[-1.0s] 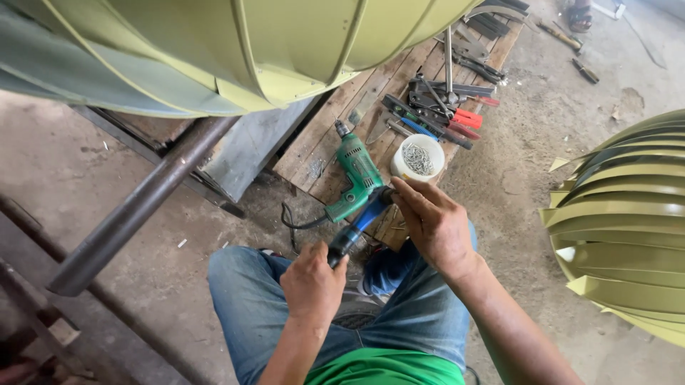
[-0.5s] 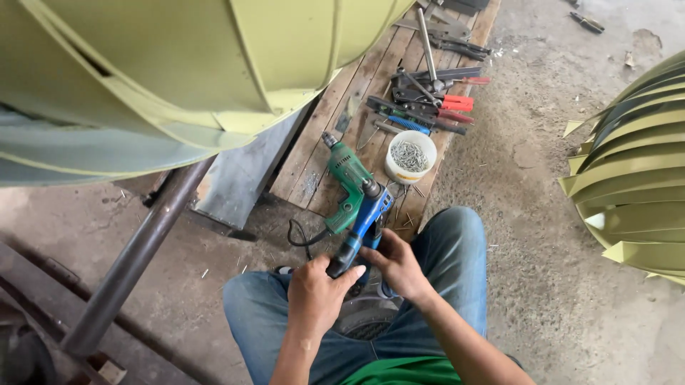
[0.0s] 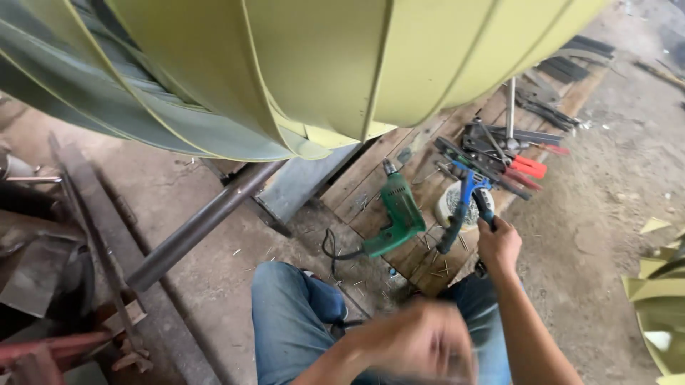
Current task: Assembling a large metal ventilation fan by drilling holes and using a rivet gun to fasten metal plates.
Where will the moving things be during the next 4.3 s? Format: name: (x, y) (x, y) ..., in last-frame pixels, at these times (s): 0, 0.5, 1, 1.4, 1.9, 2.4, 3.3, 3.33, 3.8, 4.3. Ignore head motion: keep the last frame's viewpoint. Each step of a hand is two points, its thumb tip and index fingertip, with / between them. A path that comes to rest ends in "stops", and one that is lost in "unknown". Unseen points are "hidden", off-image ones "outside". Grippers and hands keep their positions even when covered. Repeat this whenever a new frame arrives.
blue hand rivet gun: (469, 198) (469, 175) stops
large yellow-green metal turbine fan: (289, 66) (289, 66) (289, 66) (289, 66) (265, 47) (289, 51) (297, 47) (299, 44) (307, 55) (309, 48)
right hand: (481, 219)/(488, 219) (487, 209)/(507, 198) (460, 245)/(465, 239) (357, 175)/(378, 151) (399, 96)/(384, 87) (440, 95)/(425, 99) (362, 123)/(365, 108) (361, 125)/(366, 107) (353, 127)/(365, 115) (347, 122)/(362, 111)

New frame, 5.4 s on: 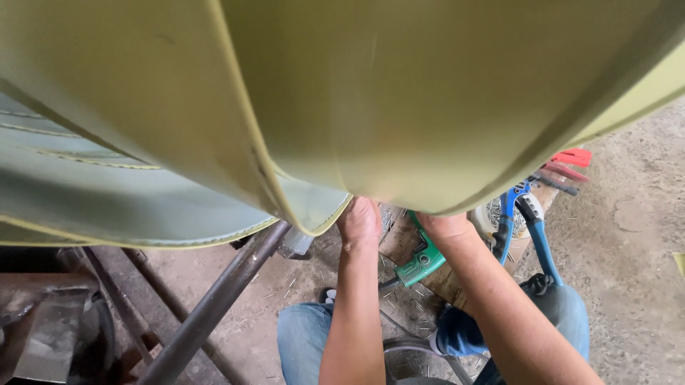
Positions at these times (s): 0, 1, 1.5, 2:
green electric drill: (425, 252) (425, 252) (425, 252) (429, 233)
large yellow-green metal turbine fan: (310, 109) (310, 107) (290, 105) (289, 104)
left hand: (351, 175)/(343, 157) (354, 169)/(336, 154) (363, 157)/(334, 143) (341, 180)/(325, 166)
right hand: (419, 178)/(426, 164) (404, 175)/(405, 167) (421, 258)/(445, 260) (420, 229)/(432, 229)

